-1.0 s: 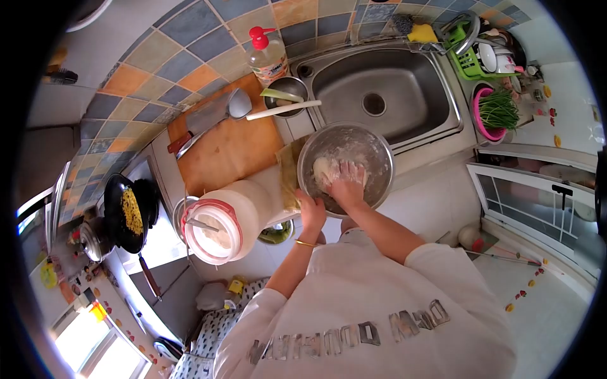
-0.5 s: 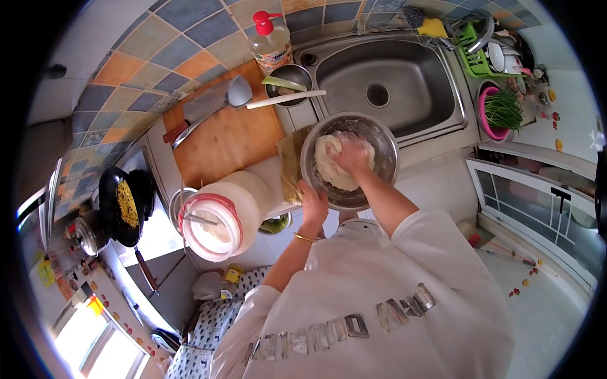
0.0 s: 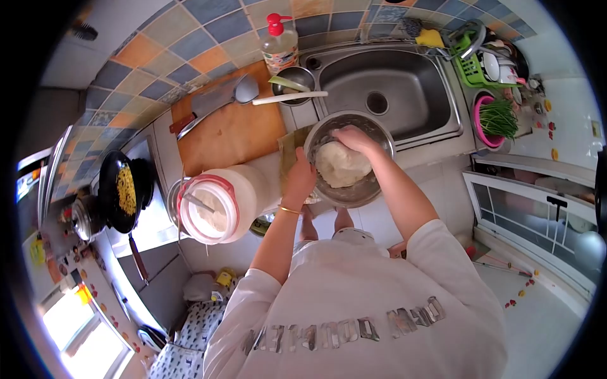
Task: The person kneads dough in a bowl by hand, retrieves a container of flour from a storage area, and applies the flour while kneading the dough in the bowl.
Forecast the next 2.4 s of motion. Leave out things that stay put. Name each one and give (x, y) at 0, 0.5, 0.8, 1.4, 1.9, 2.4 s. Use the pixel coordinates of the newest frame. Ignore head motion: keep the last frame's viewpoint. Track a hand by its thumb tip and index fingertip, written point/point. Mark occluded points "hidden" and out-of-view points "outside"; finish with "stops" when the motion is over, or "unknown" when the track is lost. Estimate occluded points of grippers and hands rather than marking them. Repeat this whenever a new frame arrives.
lump of white dough: (342, 163) (350, 169) (349, 160) (342, 157) (355, 161) (351, 156)
right hand: (330, 130)/(338, 145) (334, 183)/(330, 162) (338, 181)/(333, 158) (323, 155)/(327, 144) (339, 178)/(328, 163) (348, 178)/(338, 163)

